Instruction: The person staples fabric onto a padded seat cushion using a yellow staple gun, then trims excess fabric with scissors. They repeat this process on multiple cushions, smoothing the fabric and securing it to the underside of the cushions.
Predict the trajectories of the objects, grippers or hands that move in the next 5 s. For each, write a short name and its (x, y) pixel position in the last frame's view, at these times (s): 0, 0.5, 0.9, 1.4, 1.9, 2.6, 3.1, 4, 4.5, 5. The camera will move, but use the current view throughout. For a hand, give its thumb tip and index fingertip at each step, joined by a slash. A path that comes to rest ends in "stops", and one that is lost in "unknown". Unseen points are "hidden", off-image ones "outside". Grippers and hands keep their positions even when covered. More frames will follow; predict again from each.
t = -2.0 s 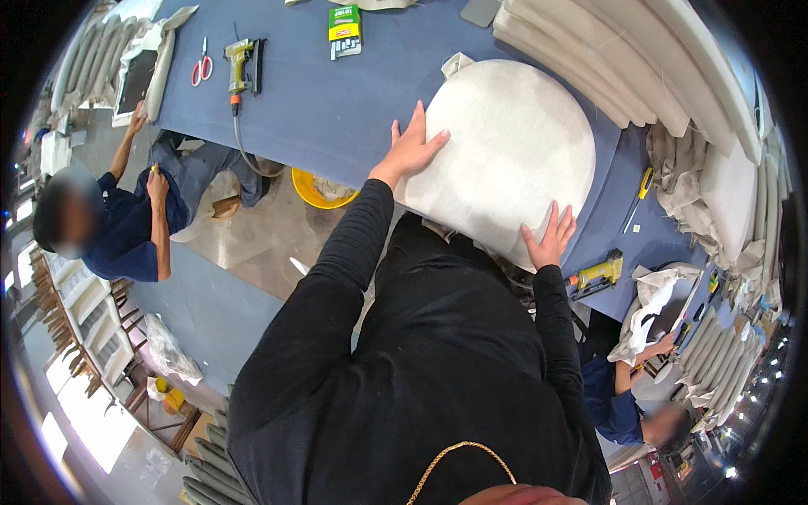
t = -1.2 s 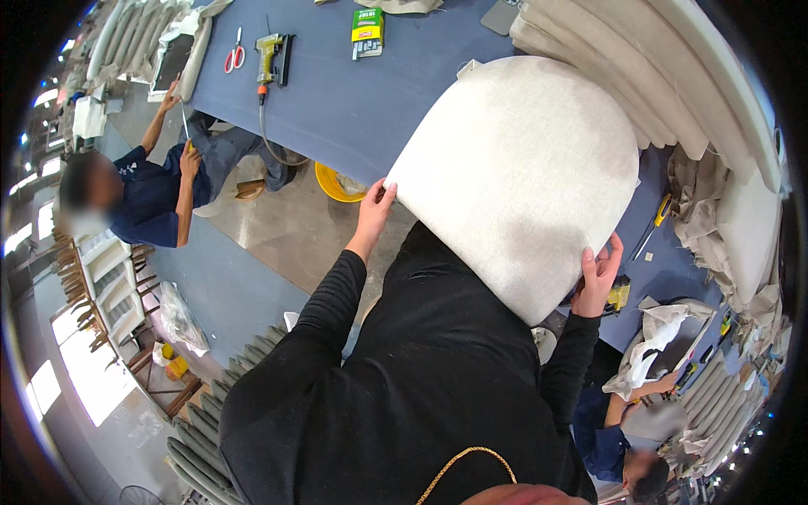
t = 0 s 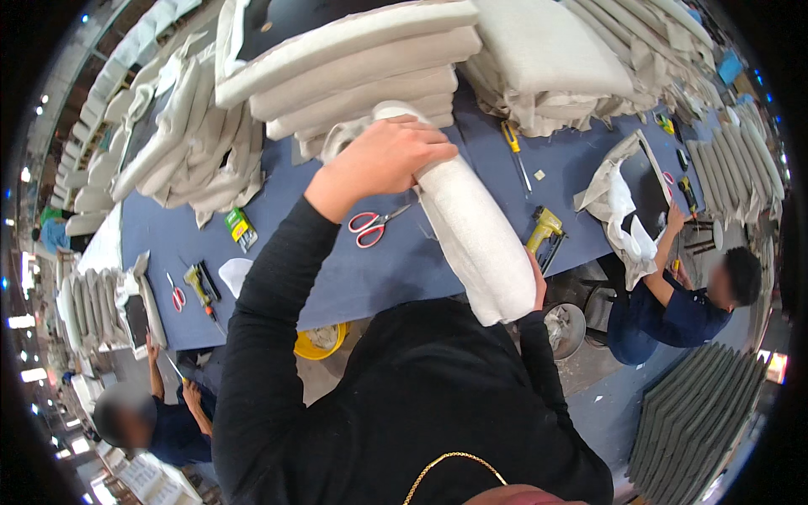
cream fabric seat cushion: (461, 221) (409, 180) (417, 189) (393, 180) (404, 190) (400, 194) (399, 189) (396, 194) stops
yellow staple gun: (545, 235) (544, 237) (542, 232) (510, 182) (482, 174) (483, 162) (476, 160) (467, 168) (461, 175) (455, 178)
left hand: (415, 173)/(450, 153) (367, 195)/(361, 148) (406, 184)/(400, 125) (432, 89)/(407, 105) (439, 126)/(456, 90) (430, 147)/(436, 86) (422, 144)/(447, 89) (413, 156)/(429, 97) (407, 162)/(435, 102) (404, 163)/(425, 100)
right hand: (511, 267)/(523, 247) (522, 262)/(540, 246) (514, 243)/(552, 222) (489, 191)/(489, 177) (466, 180)/(475, 164) (461, 169)/(470, 149) (452, 169)/(469, 133) (446, 177)/(462, 140) (440, 186)/(461, 142) (434, 188)/(453, 146)

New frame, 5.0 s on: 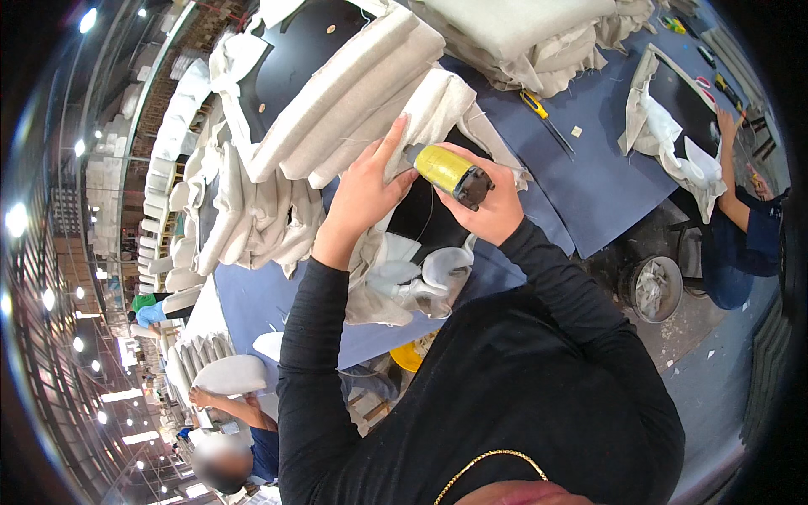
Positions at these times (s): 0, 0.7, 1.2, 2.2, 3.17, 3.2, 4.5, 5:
cream fabric seat cushion: (417, 208) (417, 211) (411, 213) (411, 218) (426, 254) (430, 258) (481, 219) (477, 213)
yellow staple gun: (449, 174) (446, 182) (446, 184) (442, 192) (598, 202) stops
left hand: (413, 176)/(402, 116) (412, 180)/(409, 120) (409, 182)/(394, 125) (406, 185)/(382, 127) (358, 318)/(343, 276) (352, 325)/(341, 286) (461, 290)/(447, 256) (454, 219)/(438, 202)
right hand: (442, 190)/(440, 146) (442, 198)/(436, 149) (439, 198)/(434, 153) (437, 209)/(430, 162) (543, 213)/(538, 202) (537, 216)/(531, 209) (614, 241)/(599, 232) (540, 234)/(551, 204)

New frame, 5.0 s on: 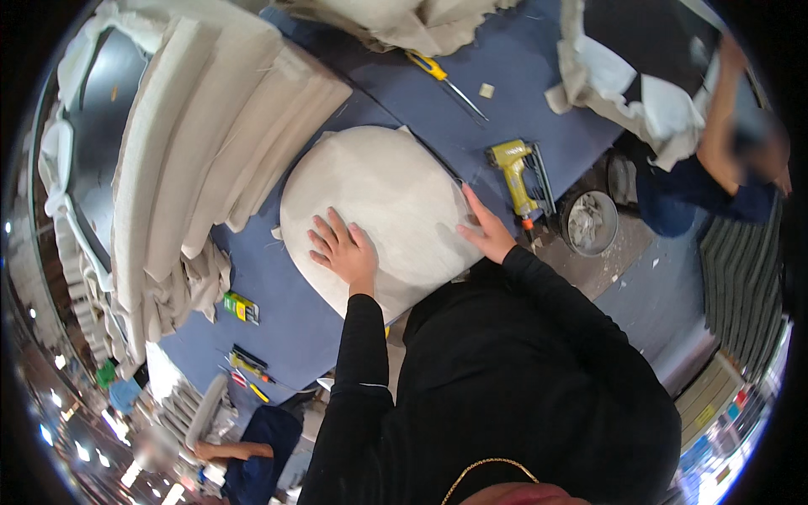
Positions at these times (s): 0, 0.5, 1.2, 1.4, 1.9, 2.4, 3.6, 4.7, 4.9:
cream fabric seat cushion: (379, 215) (373, 224) (370, 209) (370, 221) (387, 252) (433, 236) (478, 261) (391, 286) (357, 293)
red and white scissors: hidden hidden hidden hidden hidden (343, 273) (346, 263) (394, 275) (394, 270)
left hand: (353, 224)/(330, 209) (361, 228)/(336, 213) (356, 227)/(337, 212) (327, 278)/(313, 273) (276, 307)/(280, 275) (340, 222)/(340, 210) (344, 254)/(335, 239) (427, 277)/(410, 263) (431, 282)/(404, 245)
right hand: (458, 227)/(466, 184) (324, 181)/(315, 152) (410, 203)/(399, 173) (426, 210)/(433, 165) (479, 183)/(454, 158) (645, 212)/(573, 185) (598, 261)/(628, 202) (389, 210)/(330, 167) (356, 223)/(277, 214)

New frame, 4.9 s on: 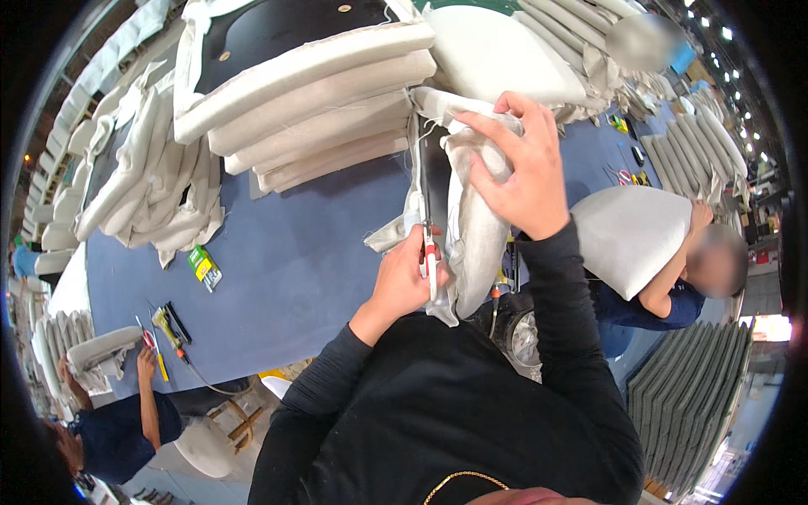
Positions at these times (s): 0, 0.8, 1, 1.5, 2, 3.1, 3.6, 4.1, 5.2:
cream fabric seat cushion: (454, 196) (465, 197) (477, 203) (484, 214) (493, 218) (509, 220) (495, 218) (517, 232) (512, 219)
red and white scissors: (428, 242) (470, 245) (461, 248) (488, 253) (489, 247) (466, 248) (450, 248) (477, 252) (460, 250)
left hand: (444, 269)/(435, 235) (465, 264)/(455, 224) (455, 279)/(449, 238) (475, 278)/(474, 234) (479, 264)/(479, 226) (456, 262)/(461, 228) (445, 256)/(453, 231) (478, 265)/(481, 236) (459, 261)/(461, 242)
right hand: (480, 156)/(468, 123) (513, 183)/(517, 174) (527, 196)/(527, 186) (530, 216)/(530, 208) (528, 208)/(525, 203) (523, 199)/(524, 196) (505, 153)/(503, 153) (530, 192)/(527, 191) (510, 154)/(508, 153)

